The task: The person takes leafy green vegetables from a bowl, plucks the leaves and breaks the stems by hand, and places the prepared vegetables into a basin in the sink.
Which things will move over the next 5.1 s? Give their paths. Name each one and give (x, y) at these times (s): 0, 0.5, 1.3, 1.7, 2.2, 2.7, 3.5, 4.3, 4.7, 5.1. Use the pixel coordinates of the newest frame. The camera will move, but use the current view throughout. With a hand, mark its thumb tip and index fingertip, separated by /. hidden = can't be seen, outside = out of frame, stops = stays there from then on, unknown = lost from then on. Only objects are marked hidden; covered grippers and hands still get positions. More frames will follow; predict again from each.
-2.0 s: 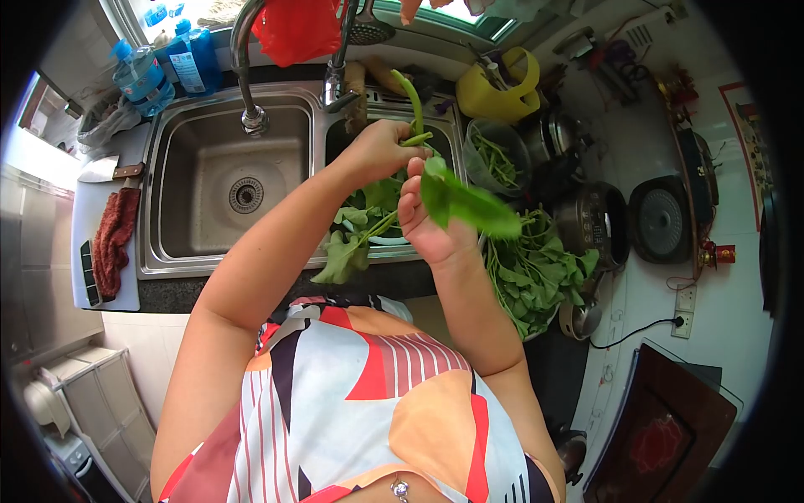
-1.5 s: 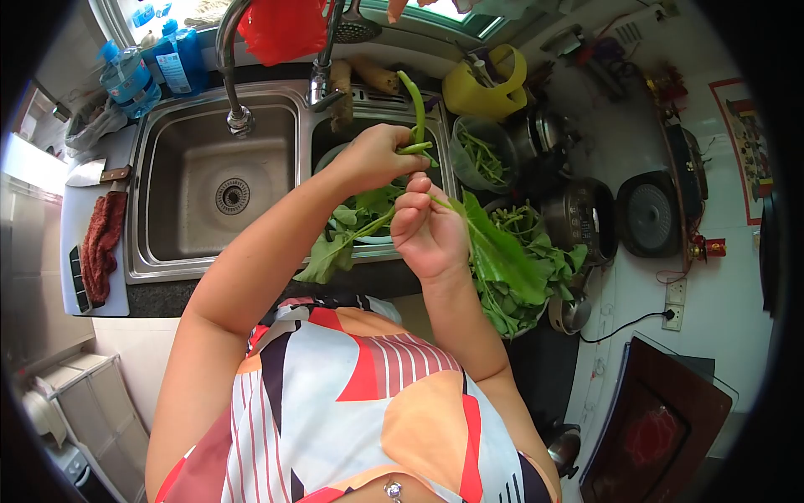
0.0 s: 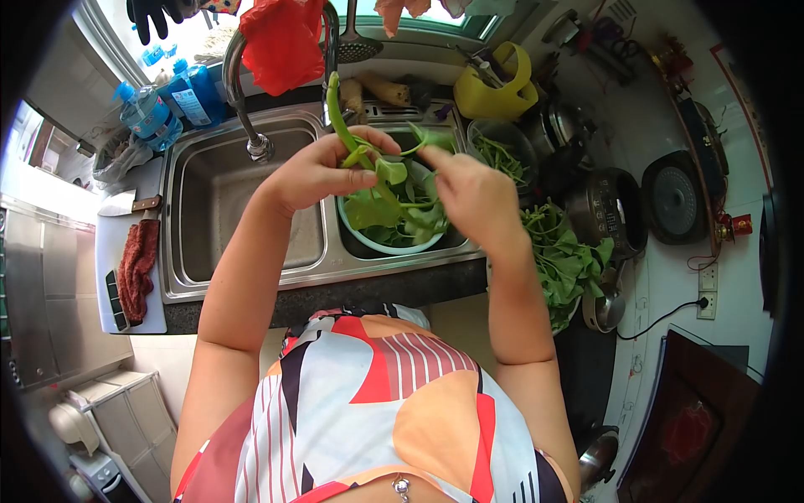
leafy green vegetable stalk: (374, 174) (384, 192) (402, 178) (398, 188) (402, 183) (464, 236) (514, 315) (510, 214) (456, 189) (458, 190)
left hand: (377, 178)/(388, 149) (368, 163)/(383, 142) (384, 138)/(371, 148) (395, 151)/(379, 151) (391, 130)/(377, 131) (339, 98)/(335, 98) (513, 101)/(518, 109) (500, 228)/(491, 211) (438, 203)/(437, 201) (433, 192)/(429, 183)
right hand: (441, 177)/(435, 162) (420, 210)/(417, 203) (421, 199)/(432, 194) (414, 204)/(413, 199) (408, 195)/(399, 194) (489, 172)/(485, 179) (542, 260)/(537, 264) (554, 184)/(539, 182) (474, 147)/(468, 158) (469, 142)/(467, 157)

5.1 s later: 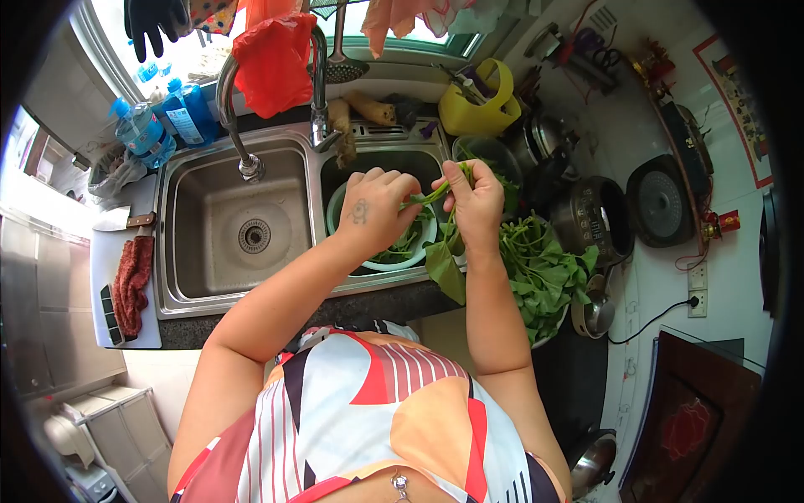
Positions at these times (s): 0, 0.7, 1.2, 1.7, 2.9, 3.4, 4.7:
leafy green vegetable stalk: (440, 207) (428, 219) (430, 223) (418, 222) hidden hidden hidden
branched leafy green stalk: hidden hidden hidden hidden hidden (506, 301) (394, 228)
left hand: (417, 210)/(412, 201) (378, 175)/(380, 178) (418, 198)/(416, 198) (423, 219)/(421, 216) (384, 256)/(383, 255) (385, 266)/(382, 248) (357, 174)/(362, 181)
right hand: (449, 161)/(448, 175) (450, 162)/(451, 179) (445, 161)/(447, 178) (436, 161)/(443, 180) (535, 244)/(534, 241) (490, 288)/(499, 280) (516, 171)/(521, 161)

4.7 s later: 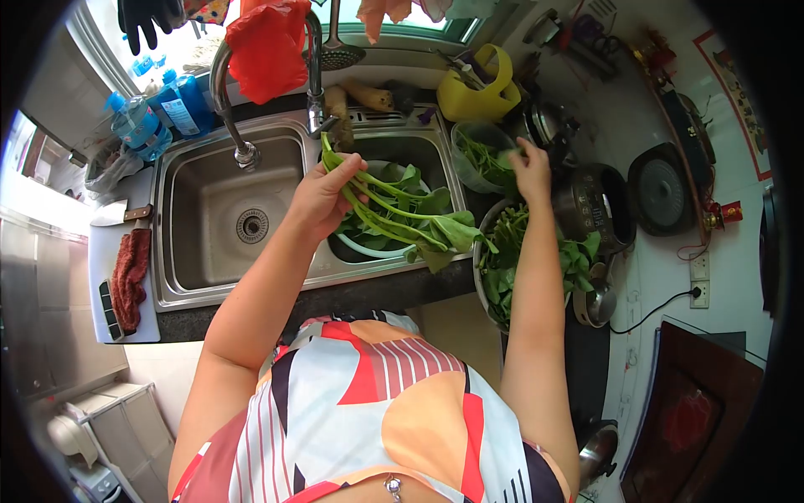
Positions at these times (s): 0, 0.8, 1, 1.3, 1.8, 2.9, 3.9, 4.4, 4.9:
branched leafy green stalk: (392, 211) (352, 199) (342, 201) (336, 207) (315, 208) (322, 204) (324, 197) (306, 210) (302, 213)
left hand: (353, 157)/(359, 164) (332, 171)/(334, 169) (308, 171)/(312, 168) (322, 178)/(323, 178) (319, 180)/(311, 181) (311, 159)/(305, 168) (319, 158)/(310, 165) (251, 153)/(264, 160) (250, 158)/(261, 167)
right hand: (516, 155)/(521, 145) (389, 198)/(385, 206) (426, 170)/(418, 173) (358, 197)/(355, 183) (359, 204)/(355, 197) (357, 181)/(355, 177) (371, 170)/(368, 173) (478, 145)/(477, 153) (482, 137)/(475, 137)

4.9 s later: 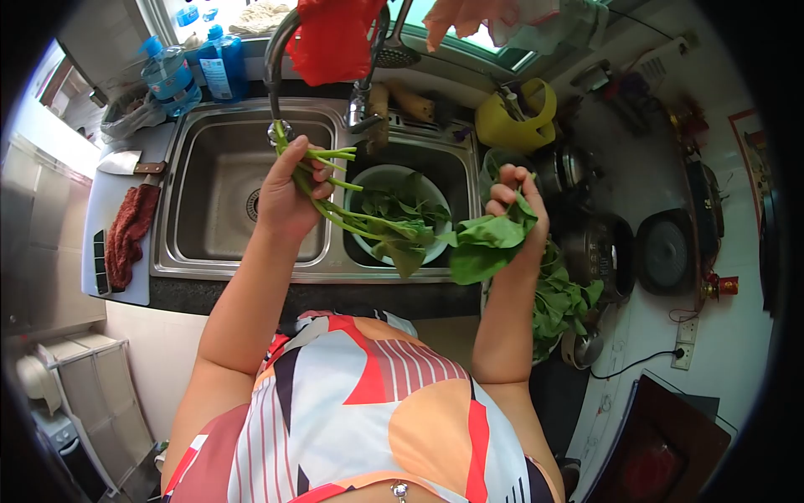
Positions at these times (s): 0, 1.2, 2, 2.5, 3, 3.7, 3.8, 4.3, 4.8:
branched leafy green stalk: (342, 211) (350, 211) (373, 208) (382, 217) (392, 210) (390, 198) (391, 198) (346, 160) (382, 178)
left hand: (298, 141)/(308, 153) (319, 158)/(324, 167) (334, 180)/(336, 173) (360, 194)/(362, 189) (371, 170)/(372, 168) (381, 174)/(379, 171) (384, 179)/(382, 173) (337, 140)/(337, 140) (370, 152)/(367, 150)
right hand: (530, 176)/(525, 175) (382, 225)/(380, 217) (496, 182)/(499, 172) (409, 221)/(407, 211) (416, 206)/(412, 211) (400, 202)/(397, 203) (404, 201)/(401, 202) (469, 187)/(461, 193) (471, 180)/(481, 178)

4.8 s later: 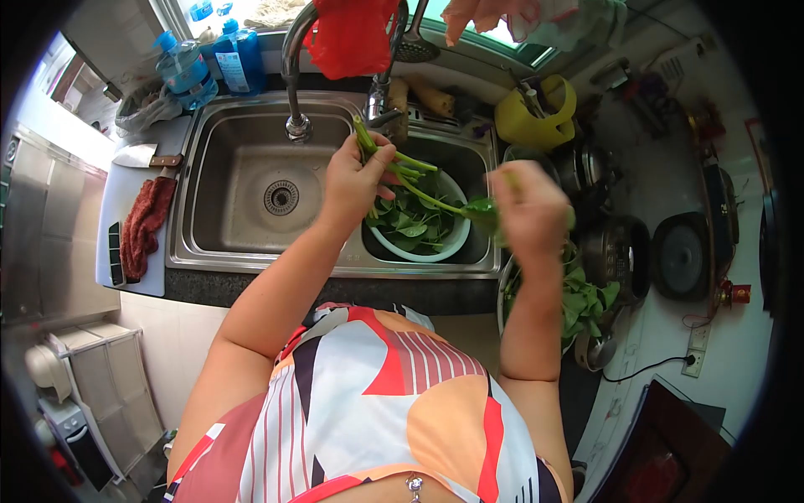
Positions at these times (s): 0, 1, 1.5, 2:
branched leafy green stalk: (402, 174) (392, 170) (443, 197) (447, 201)
left hand: (390, 147)/(387, 144) (392, 154)/(387, 156) (430, 201)/(440, 184) (439, 210)/(443, 199)
right hand: (492, 178)/(502, 176) (448, 182)/(445, 190) (496, 189)/(487, 186) (503, 190)/(493, 188)

